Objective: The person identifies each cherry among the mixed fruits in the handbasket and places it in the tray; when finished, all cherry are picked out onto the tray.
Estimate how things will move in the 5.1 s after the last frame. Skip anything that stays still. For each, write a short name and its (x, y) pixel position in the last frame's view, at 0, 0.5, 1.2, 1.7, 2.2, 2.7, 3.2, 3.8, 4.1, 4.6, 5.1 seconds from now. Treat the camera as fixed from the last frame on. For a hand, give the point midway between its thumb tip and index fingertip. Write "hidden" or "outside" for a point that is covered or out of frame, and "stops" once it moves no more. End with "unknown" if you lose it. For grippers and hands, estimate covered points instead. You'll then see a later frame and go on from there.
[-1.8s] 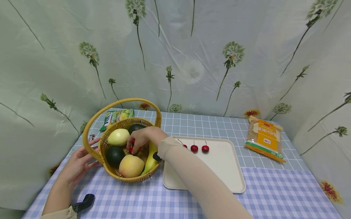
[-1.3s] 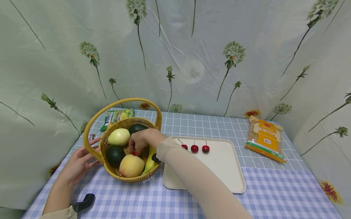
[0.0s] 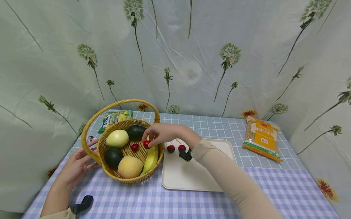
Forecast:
red cherry: (147, 144) (165, 141) (204, 139) (214, 147) (214, 149) stops
right hand: (143, 145) (162, 142) (202, 141) (212, 148) (212, 150) (212, 149) (212, 150) (209, 141) (196, 137) (170, 139) (150, 144)

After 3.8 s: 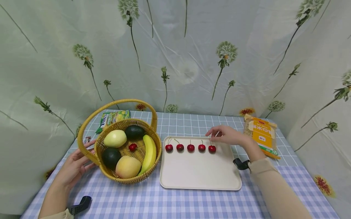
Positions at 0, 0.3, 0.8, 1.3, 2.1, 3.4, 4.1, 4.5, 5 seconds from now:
right hand: (207, 140) (193, 136) (167, 139) (147, 143) (128, 144) (127, 148) (126, 154) (127, 153) (131, 153)

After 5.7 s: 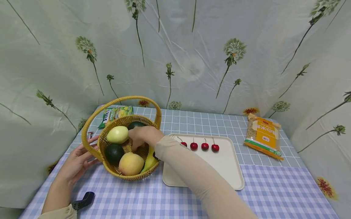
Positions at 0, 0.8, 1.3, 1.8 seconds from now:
red cherry: hidden (133, 142) (144, 140) (151, 140)
right hand: (132, 149) (130, 146) (138, 144) (146, 143)

